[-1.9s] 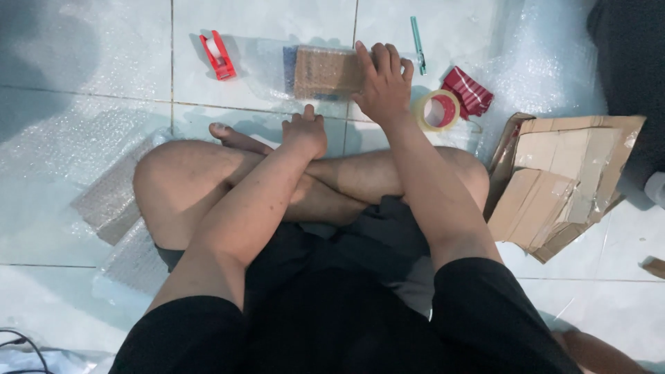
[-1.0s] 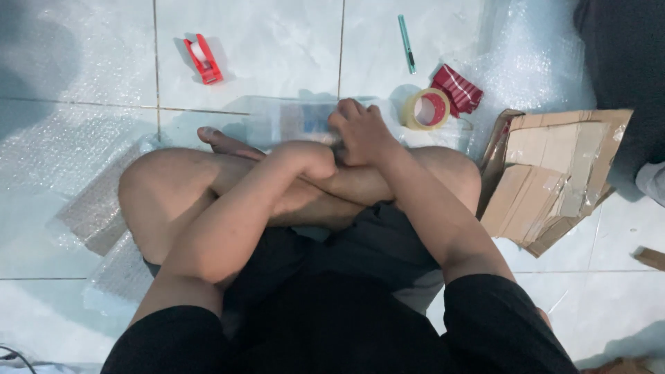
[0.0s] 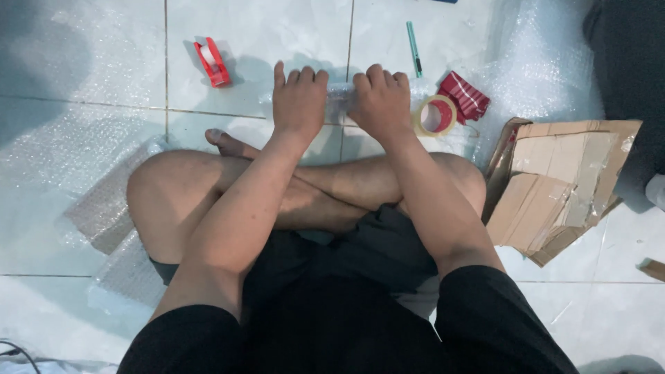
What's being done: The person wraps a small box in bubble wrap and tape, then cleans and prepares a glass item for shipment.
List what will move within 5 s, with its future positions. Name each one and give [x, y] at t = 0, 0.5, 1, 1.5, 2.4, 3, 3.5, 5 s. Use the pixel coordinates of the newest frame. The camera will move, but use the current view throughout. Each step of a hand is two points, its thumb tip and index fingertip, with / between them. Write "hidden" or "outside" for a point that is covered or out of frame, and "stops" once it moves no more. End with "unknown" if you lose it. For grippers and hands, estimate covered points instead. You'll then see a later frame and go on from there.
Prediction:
small cardboard box in bubble wrap: [339, 102] [339, 91] [342, 107] [349, 117] stops
red tape dispenser: [212, 62] [212, 62] [212, 62] [212, 62] [270, 48] [367, 71] [360, 70] [349, 65]
left hand: [311, 93]/[316, 84] [312, 115]/[319, 100] [324, 121]/[308, 112] [181, 24]/[176, 29] [257, 75]/[252, 18] [347, 117]/[348, 49] [345, 107]/[334, 42] [333, 103]/[324, 34]
right hand: [362, 99]/[361, 83] [353, 122]/[352, 111] [364, 130]/[354, 113] [326, 118]/[315, 101] [287, 89]/[296, 73] [358, 116]/[358, 101] [363, 101]/[356, 107] [355, 101]/[353, 113]

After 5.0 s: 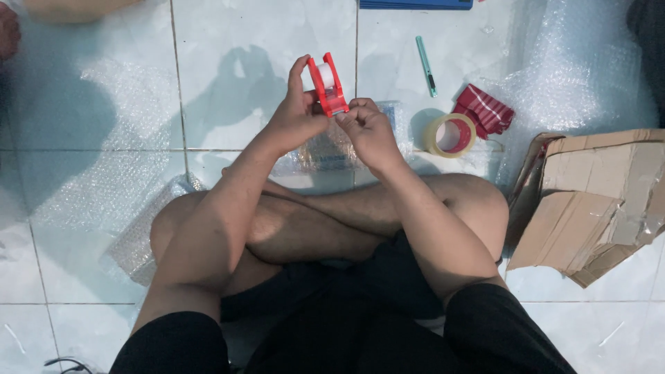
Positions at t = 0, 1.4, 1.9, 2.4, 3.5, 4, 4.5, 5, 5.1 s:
small cardboard box in bubble wrap: [338, 140] [341, 134] [341, 142] [341, 136] [325, 109] stops
red tape dispenser: [328, 85] [238, 85] stops
left hand: [320, 123]/[306, 57] [331, 160]/[329, 129] [333, 162]/[327, 110] [333, 158]/[317, 98] [317, 129]/[305, 81] [311, 129]/[307, 84] [304, 126]/[309, 83] [313, 123]/[309, 81] [312, 124]/[309, 82]
right hand: [341, 118]/[341, 131] [355, 150]/[343, 106] [346, 161]/[337, 115] [356, 157]/[355, 95] [344, 138]/[347, 136] [337, 133]/[351, 112] [339, 126]/[355, 109] [339, 129]/[358, 109] [337, 127]/[360, 113]

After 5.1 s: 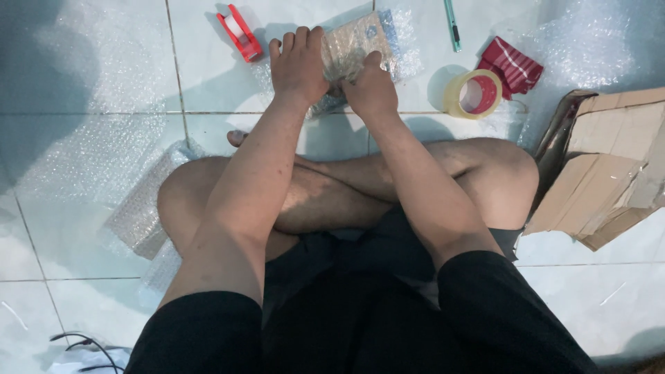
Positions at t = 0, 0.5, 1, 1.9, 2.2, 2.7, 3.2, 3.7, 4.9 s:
small cardboard box in bubble wrap: [337, 59] [336, 60] [338, 48] [373, 62] [340, 19] [383, 60] [414, 52] [395, 65] [380, 72]
left hand: [316, 80]/[314, 31] [328, 88]/[315, 29] [326, 88]/[296, 38] [360, 76]/[354, 35] [323, 18]/outside [381, 82]/[408, 19] [381, 72]/[366, 37] [365, 64]/[373, 4] [362, 42]/[364, 20]
right hand: [345, 83]/[370, 66] [340, 78]/[371, 66] [380, 47]/[406, 40] [443, 0]/outside [388, 69]/[383, 33] [416, 90]/[411, 46] [485, 59]/outside [426, 40]/[429, 37] [404, 50]/[409, 32]

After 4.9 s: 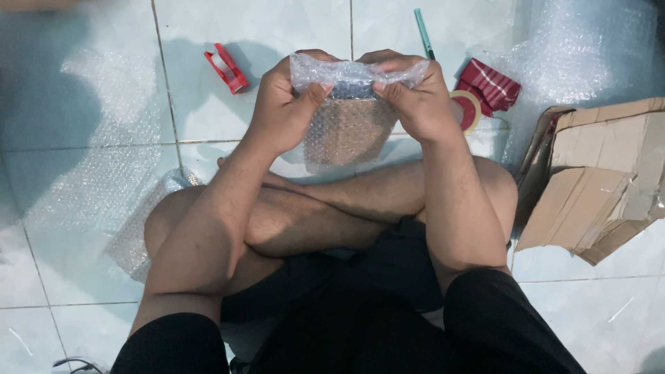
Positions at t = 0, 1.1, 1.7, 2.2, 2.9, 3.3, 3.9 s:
small cardboard box in bubble wrap: [351, 112] [348, 116] [344, 128] [345, 138] [346, 162] [341, 169] [347, 166]
left hand: [330, 86]/[331, 65] [317, 73]/[326, 54] [318, 85]/[316, 66] [318, 112]/[316, 120] [321, 129]/[328, 134] [337, 129]/[340, 147] [321, 128]/[361, 115]
right hand: [374, 90]/[375, 75] [371, 92]/[367, 72] [372, 95]/[376, 78] [385, 118]/[384, 117] [436, 69]/[392, 110] [365, 155]/[354, 125] [360, 150]/[360, 110]

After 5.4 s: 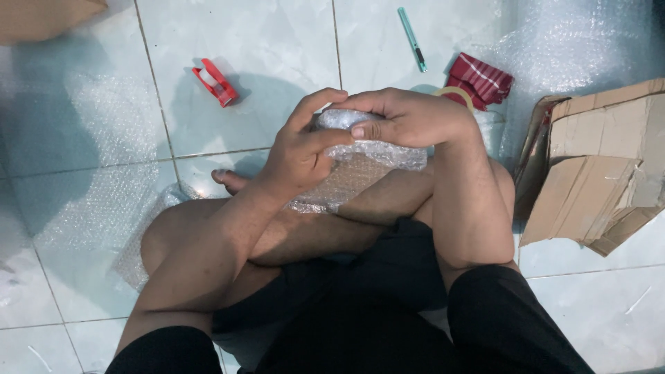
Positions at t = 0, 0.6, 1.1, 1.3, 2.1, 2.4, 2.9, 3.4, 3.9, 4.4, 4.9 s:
small cardboard box in bubble wrap: [353, 166] [359, 164] [328, 164] [320, 149] [306, 127] [302, 116] [303, 127] [289, 131] [294, 122] stops
red tape dispenser: [214, 83] [214, 83] [214, 83] [214, 83] [214, 83] [214, 83] [214, 83] [214, 83] [214, 83] [288, 39] [301, 44]
left hand: [332, 130]/[352, 141] [331, 123]/[334, 97] [340, 134]/[344, 88] [328, 128]/[331, 97] [310, 94]/[304, 60] [297, 65]/[296, 46] [295, 79]/[286, 69] [284, 68]/[280, 59] [232, 112]/[203, 50] [311, 75]/[276, 3] [318, 67]/[295, 17]
right hand: [360, 133]/[337, 120] [345, 132]/[344, 114] [345, 139]/[343, 103] [363, 132]/[353, 111] [367, 91]/[362, 59] [350, 61]/[342, 48] [338, 78]/[345, 57] [336, 72]/[331, 62] [341, 59]/[333, 49] [309, 77]/[312, 56] [318, 70]/[316, 81]

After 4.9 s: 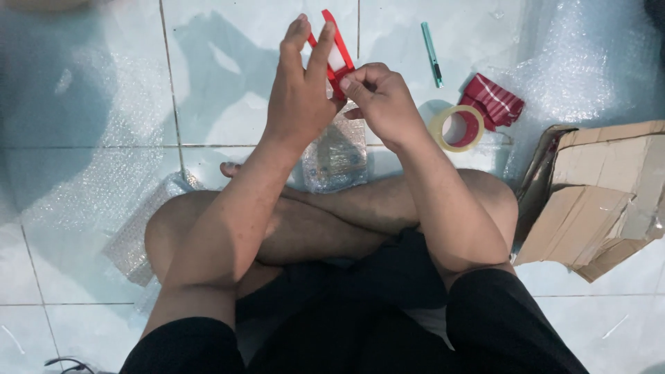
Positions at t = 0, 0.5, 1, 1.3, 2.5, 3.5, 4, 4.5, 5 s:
small cardboard box in bubble wrap: [336, 140] [336, 140] [336, 140] [336, 140] [336, 140] [341, 124] [349, 124] [353, 162] [362, 168]
red tape dispenser: [335, 54] [324, 48] [326, 49] [323, 47] [255, 27] [226, 65] stops
left hand: [342, 77]/[331, 27] [324, 92]/[315, 8] [324, 95]/[313, 8] [322, 94]/[310, 6] [273, 60]/outside [313, 77]/[316, 63] [309, 105]/[327, 93] [317, 126]/[325, 123] [329, 163]/[344, 173]
right hand: [346, 81]/[342, 91] [344, 91]/[341, 105] [341, 94]/[338, 105] [342, 97]/[339, 108] [356, 81]/[371, 54] [364, 75]/[405, 14] [383, 104]/[422, 23] [394, 132]/[457, 46] [444, 103]/[470, 9]

